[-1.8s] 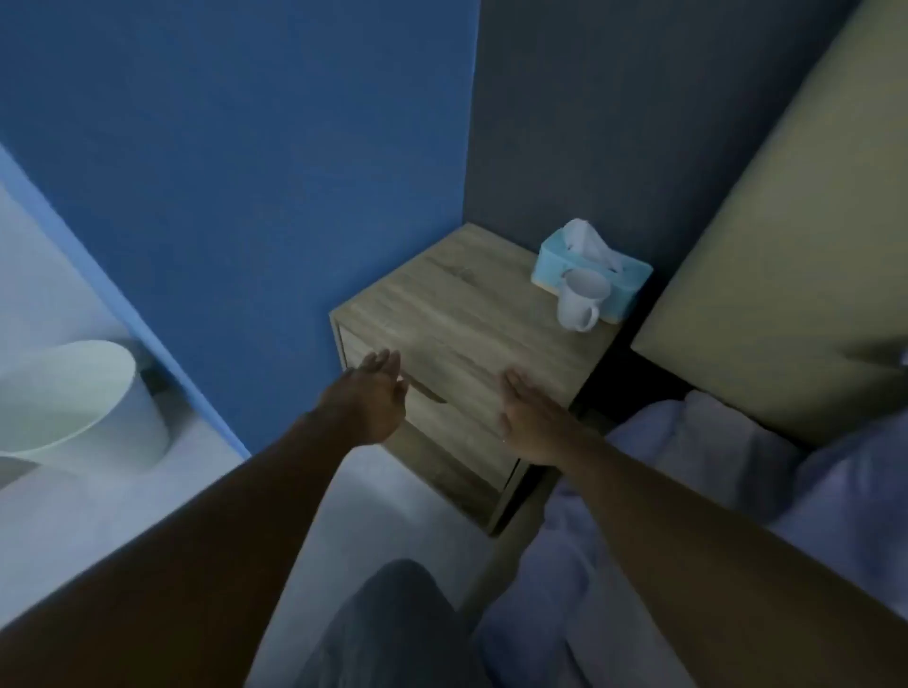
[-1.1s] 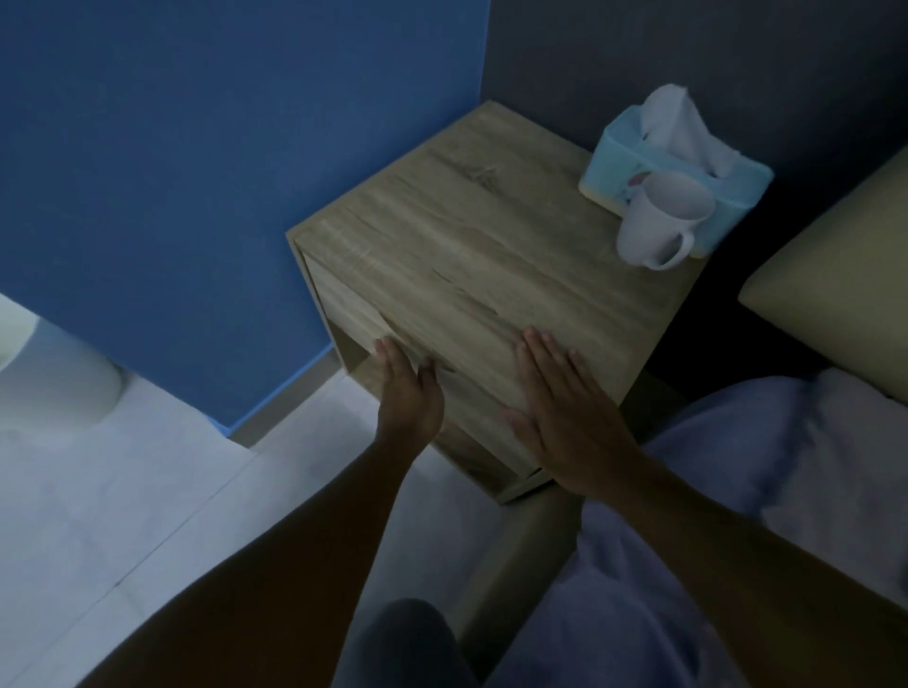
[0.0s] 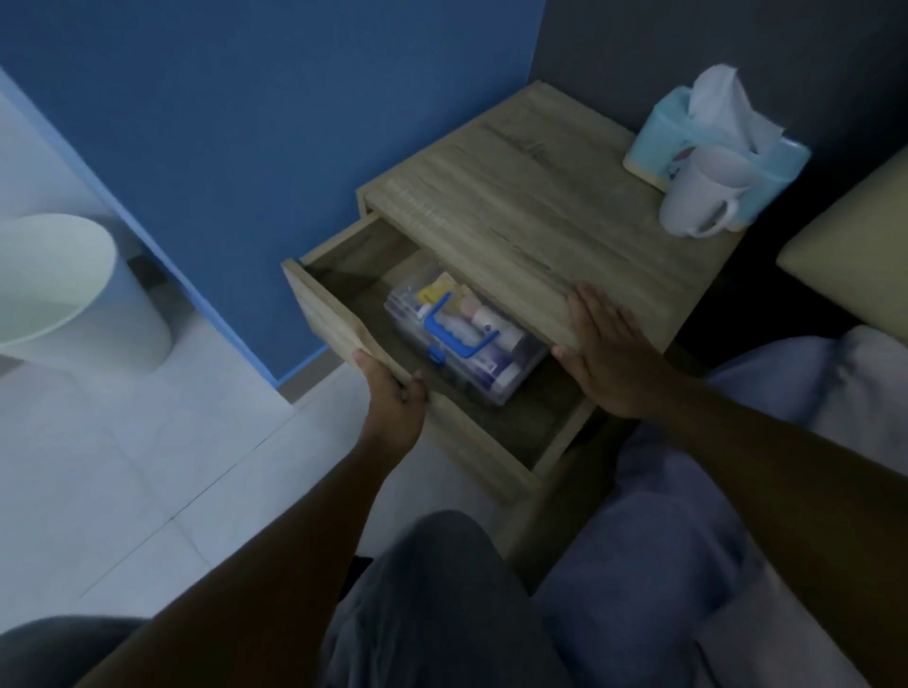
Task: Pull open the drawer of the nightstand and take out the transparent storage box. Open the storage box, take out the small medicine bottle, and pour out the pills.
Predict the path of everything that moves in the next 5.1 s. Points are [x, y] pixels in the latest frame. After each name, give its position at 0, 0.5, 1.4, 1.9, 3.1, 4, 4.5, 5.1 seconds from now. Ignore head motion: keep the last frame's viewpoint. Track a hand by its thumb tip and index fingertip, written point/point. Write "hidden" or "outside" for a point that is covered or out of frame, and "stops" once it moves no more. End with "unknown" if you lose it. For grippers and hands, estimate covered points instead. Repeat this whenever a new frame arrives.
wooden nightstand drawer: [411, 380] [409, 403] [441, 348] stops
clear storage box with blue handle: [465, 335] [465, 335] [441, 359] [431, 357] [437, 143] [434, 130] [440, 129] [442, 140]
left hand: [421, 373]/[362, 338] [392, 403]/[328, 368] [396, 338]/[379, 292] [392, 332]/[372, 324] [371, 97]/[359, 95] [395, 162]/[397, 167] [416, 156]/[415, 182] [407, 185]/[406, 176]
right hand: [560, 347]/[575, 294] [559, 344]/[577, 293] [489, 370]/[501, 331] [501, 362]/[515, 350] [522, 158]/[539, 160] [493, 148]/[522, 106] [463, 213]/[525, 119] [462, 213]/[526, 122]

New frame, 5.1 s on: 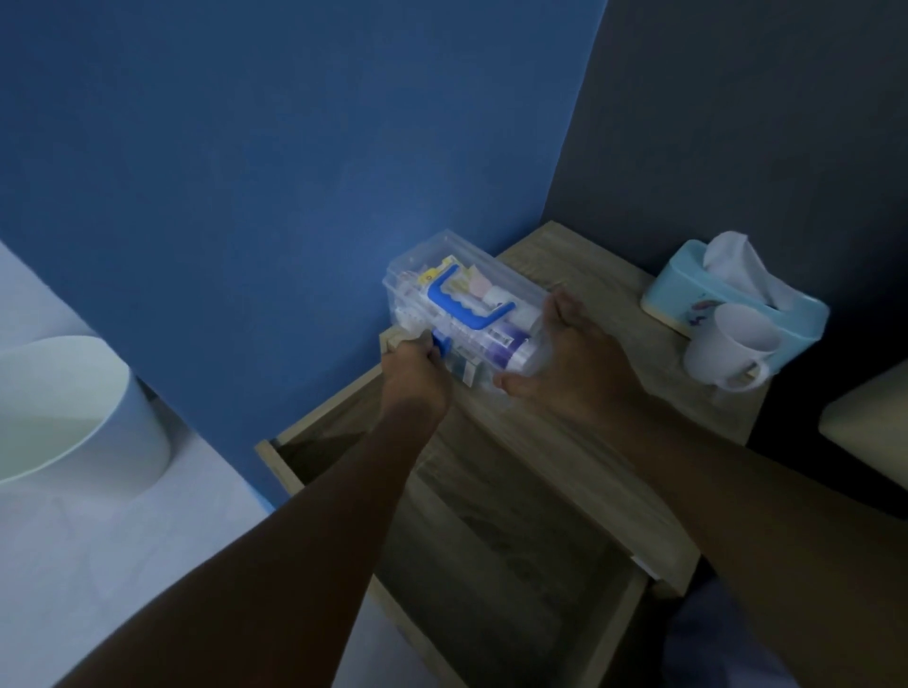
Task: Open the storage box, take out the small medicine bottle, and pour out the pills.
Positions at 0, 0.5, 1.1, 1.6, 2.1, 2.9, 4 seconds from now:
small clear medicine bottle: hidden hidden [478, 291] [478, 291] [488, 292] [509, 293] [620, 369]
pink bottle cap: [480, 285] [480, 285] [480, 285] [480, 285] [475, 284] [534, 289] [652, 370]
left hand: [432, 345]/[430, 331] [426, 363]/[405, 307] [418, 364]/[425, 294] [421, 357]/[427, 290] [419, 352]/[425, 291] [471, 327]/[461, 277] [607, 350]/[641, 366]
right hand: [489, 379]/[551, 289] [513, 339]/[546, 289] [583, 304]/[637, 220] [578, 275]/[576, 242] [473, 297]/[467, 273] [534, 298]/[539, 294] [644, 374]/[617, 305]

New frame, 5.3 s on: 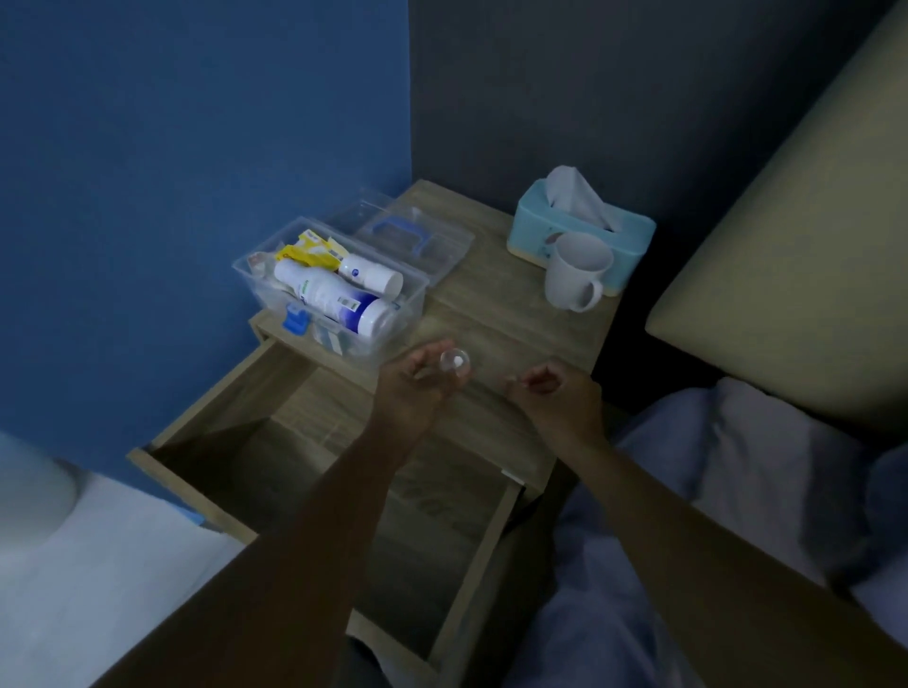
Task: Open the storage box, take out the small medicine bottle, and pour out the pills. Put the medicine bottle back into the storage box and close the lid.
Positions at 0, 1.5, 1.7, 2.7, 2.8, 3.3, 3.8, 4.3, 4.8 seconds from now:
small clear medicine bottle: [454, 363] [479, 346] stops
white mug: [577, 271] [577, 271] [577, 271] [559, 274] [548, 277] [534, 300] stops
left hand: [464, 364]/[453, 345] [456, 392]/[439, 355] [456, 391]/[440, 351] [457, 388]/[440, 350] [456, 390]/[439, 350] [457, 393]/[440, 355] [431, 389]/[434, 368] [303, 370]/[267, 292] [317, 366]/[286, 282]
right hand: [499, 383]/[520, 388] [525, 376]/[540, 355] [538, 354]/[546, 329] [535, 272]/[578, 253] [524, 281]/[565, 255] [511, 306]/[549, 281] [502, 283]/[549, 233] [415, 260]/[421, 285] [410, 170]/[395, 199]

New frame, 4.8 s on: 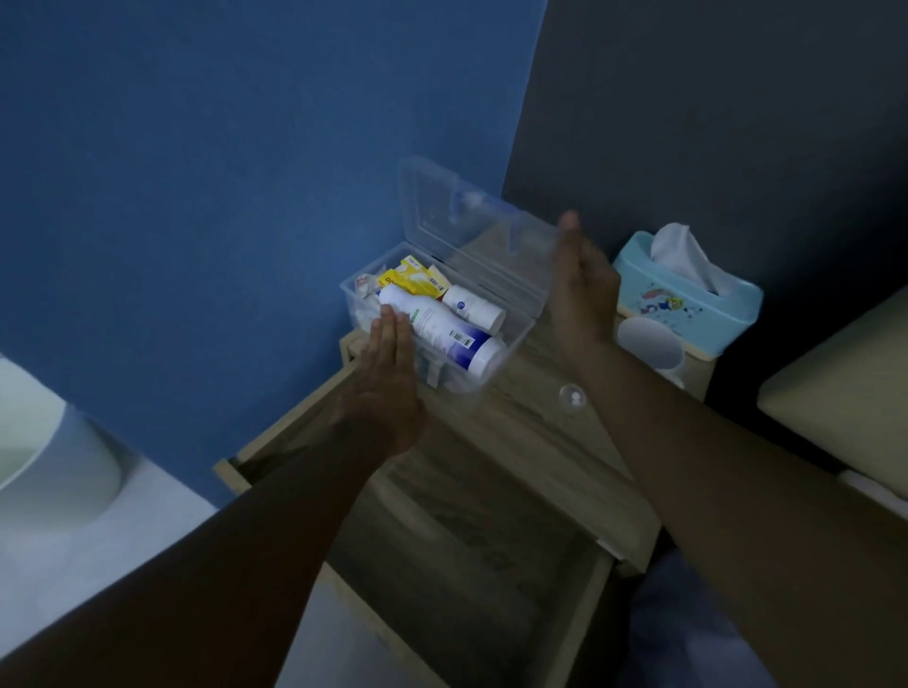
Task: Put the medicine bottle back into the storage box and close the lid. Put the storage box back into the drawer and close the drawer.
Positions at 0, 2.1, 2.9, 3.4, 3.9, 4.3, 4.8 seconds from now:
clear storage box with blue handle: [444, 315] [438, 312] [437, 330] [418, 450] [425, 528] [429, 519] [425, 515]
left hand: [412, 398]/[397, 310] [412, 387]/[390, 324] [380, 288]/[356, 290] [343, 387]/[302, 388] [358, 484]/[335, 487] [366, 481]/[356, 482] [370, 499]/[362, 486]
right hand: [562, 218]/[539, 245] [465, 357]/[461, 330] [496, 331]/[516, 331] [512, 465]/[544, 437] [499, 555]/[516, 527] [493, 545]/[521, 513] [491, 540]/[520, 504]

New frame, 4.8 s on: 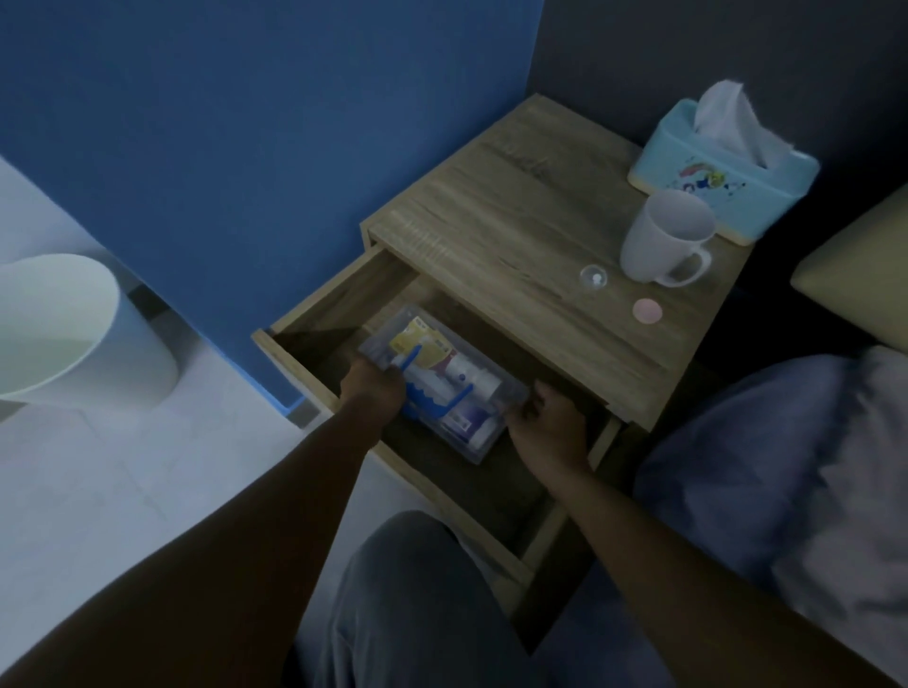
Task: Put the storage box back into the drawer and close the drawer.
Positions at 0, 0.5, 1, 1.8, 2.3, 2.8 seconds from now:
wooden nightstand drawer: [426, 451] [426, 451] [426, 439] [477, 371] [481, 357] [497, 358]
left hand: [393, 366]/[387, 358] [375, 396]/[378, 386] [393, 432]/[349, 398] [472, 348]/[439, 318] [493, 331]/[460, 305] [502, 345]/[467, 311]
right hand: [506, 405]/[534, 377] [561, 409]/[558, 369] [594, 400]/[602, 356] [602, 396]/[602, 355] [602, 399]/[602, 360] [606, 403]/[601, 355]

